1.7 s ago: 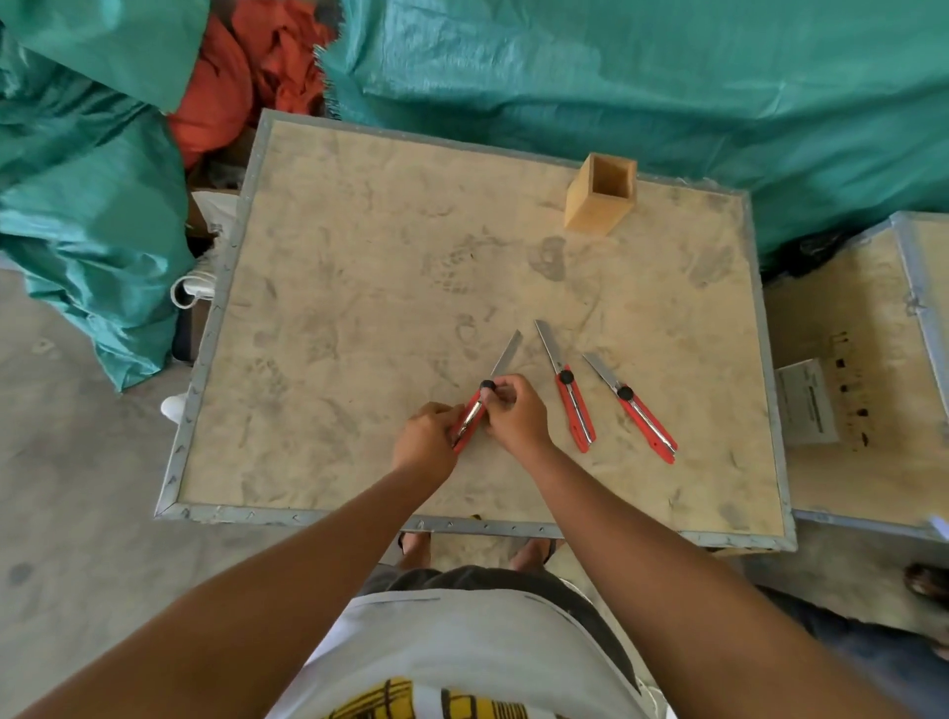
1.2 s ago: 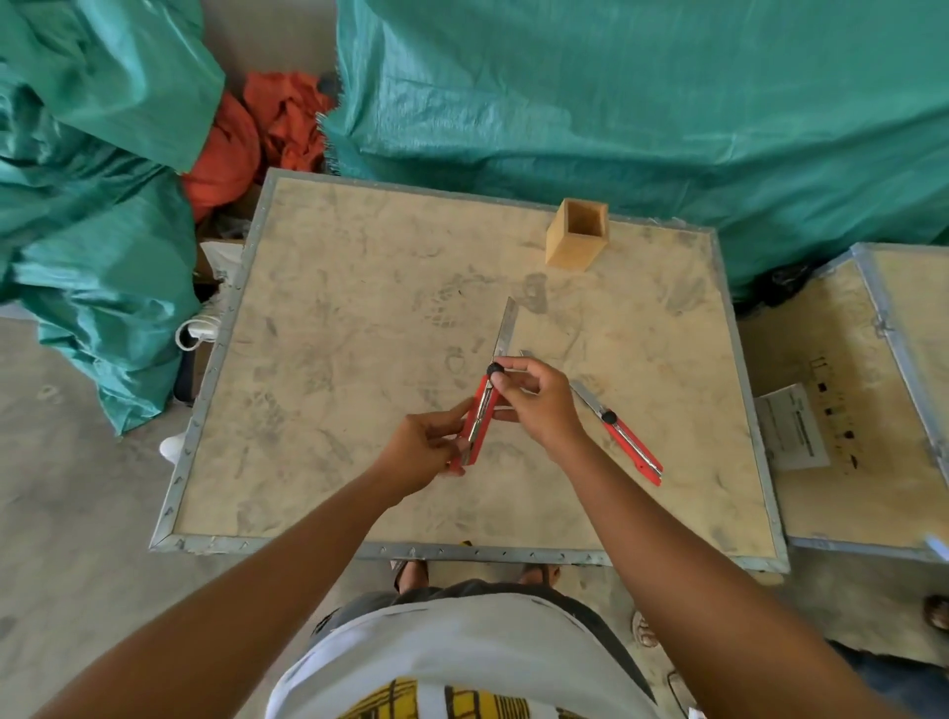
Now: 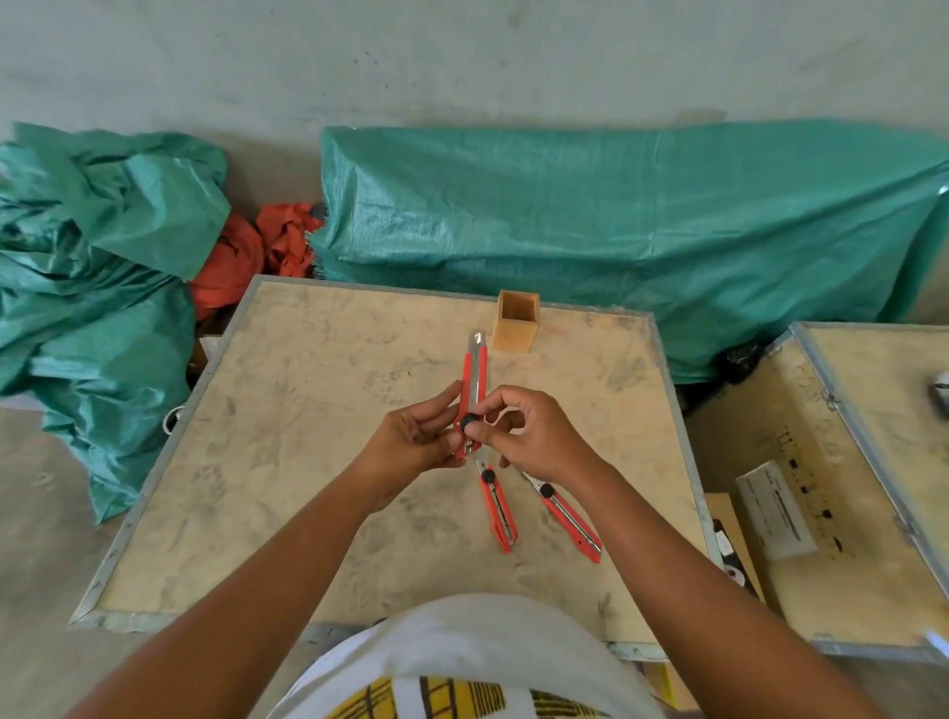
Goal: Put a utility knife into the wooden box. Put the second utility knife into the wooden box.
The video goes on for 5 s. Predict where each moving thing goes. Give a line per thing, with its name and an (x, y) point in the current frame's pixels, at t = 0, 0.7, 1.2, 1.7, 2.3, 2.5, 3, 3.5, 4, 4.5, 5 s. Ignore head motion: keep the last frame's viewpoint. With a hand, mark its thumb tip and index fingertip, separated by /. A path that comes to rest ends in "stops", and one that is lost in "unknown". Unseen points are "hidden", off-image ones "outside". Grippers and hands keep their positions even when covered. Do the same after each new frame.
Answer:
red utility knife: (473, 394) (491, 385) (528, 320) (535, 281) (523, 318) (525, 314) (526, 306) stops
red utility knife: (498, 508) (498, 508) (498, 508) (498, 508) (498, 508) (498, 508) (498, 508) (502, 507) (500, 500) (488, 455) (473, 389)
left hand: (461, 442)/(463, 388) (479, 434)/(482, 379) (513, 351)/(520, 310) (522, 301)/(505, 269) (511, 322)/(504, 285) (514, 322)/(506, 284) (489, 425)/(461, 396) (506, 518)/(504, 498) (492, 522)/(494, 480) (474, 478)/(474, 442) (464, 423)/(464, 391)
right hand: (469, 425)/(471, 413) (480, 417)/(495, 409) (536, 318)/(531, 298) (543, 275)/(538, 260) (538, 299)/(530, 288) (541, 307)/(533, 293) (518, 427)/(506, 416) (502, 485)/(482, 473) (503, 475)/(495, 463) (501, 423)/(491, 409) (480, 418)/(469, 402)

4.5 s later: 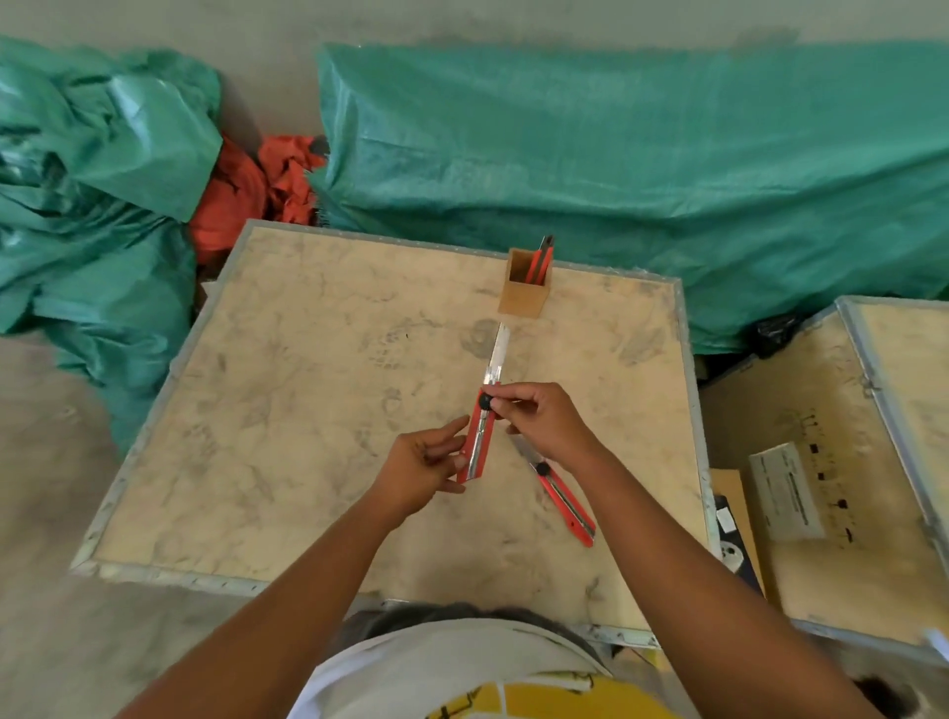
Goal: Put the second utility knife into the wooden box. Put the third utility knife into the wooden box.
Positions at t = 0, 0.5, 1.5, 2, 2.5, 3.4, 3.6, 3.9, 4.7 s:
red utility knife: (479, 436) (466, 366) (491, 350) (519, 324) (554, 227) (521, 260) stops
left hand: (462, 461)/(465, 421) (452, 405)/(455, 369) (479, 394)/(481, 356) (499, 362)/(508, 328) (512, 268)/(513, 234) (517, 283)/(512, 250) (513, 290)/(498, 259) (516, 361)/(487, 337) (566, 517)/(562, 490)
right hand: (494, 404)/(485, 387) (471, 399)/(460, 381) (481, 388)/(490, 374) (524, 327)/(517, 307) (562, 231)/(558, 217) (542, 262)/(531, 248) (551, 277)/(542, 264) (555, 380)/(541, 375) (561, 477)/(546, 469)

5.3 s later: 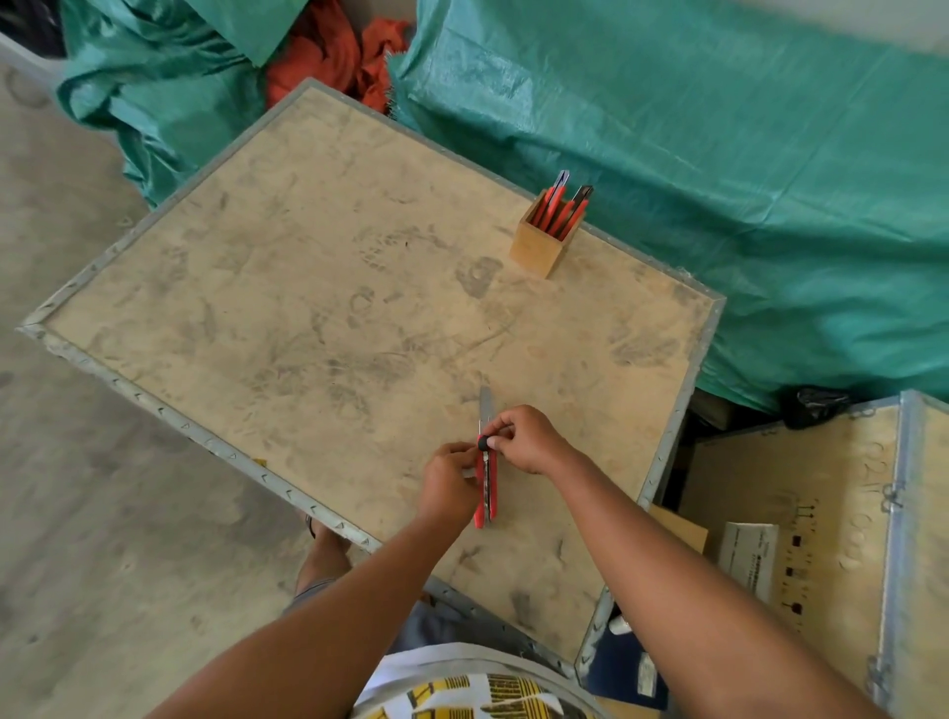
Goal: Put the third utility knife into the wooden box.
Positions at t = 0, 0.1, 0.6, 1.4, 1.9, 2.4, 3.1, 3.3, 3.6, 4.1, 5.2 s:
red utility knife: (486, 480) (487, 481) (488, 476) (469, 448) (439, 356) (400, 255) (431, 257) (456, 259) (471, 262) (481, 247) (573, 201)
left hand: (468, 483)/(481, 458) (468, 483)/(479, 459) (476, 499)/(486, 470) (456, 469)/(456, 435) (415, 378)/(437, 350) (365, 280)/(389, 256) (389, 292)/(421, 256) (414, 303)/(446, 259) (431, 310)/(459, 266) (438, 291)/(466, 251) (546, 230)/(544, 184)
right hand: (493, 442)/(485, 439) (490, 447)/(483, 441) (494, 451)/(487, 442) (483, 422)/(477, 402) (453, 325)/(454, 301) (385, 290)/(389, 267) (407, 292)/(412, 272) (430, 301)/(437, 267) (440, 309)/(453, 281) (479, 258)/(482, 236) (578, 211)/(577, 193)

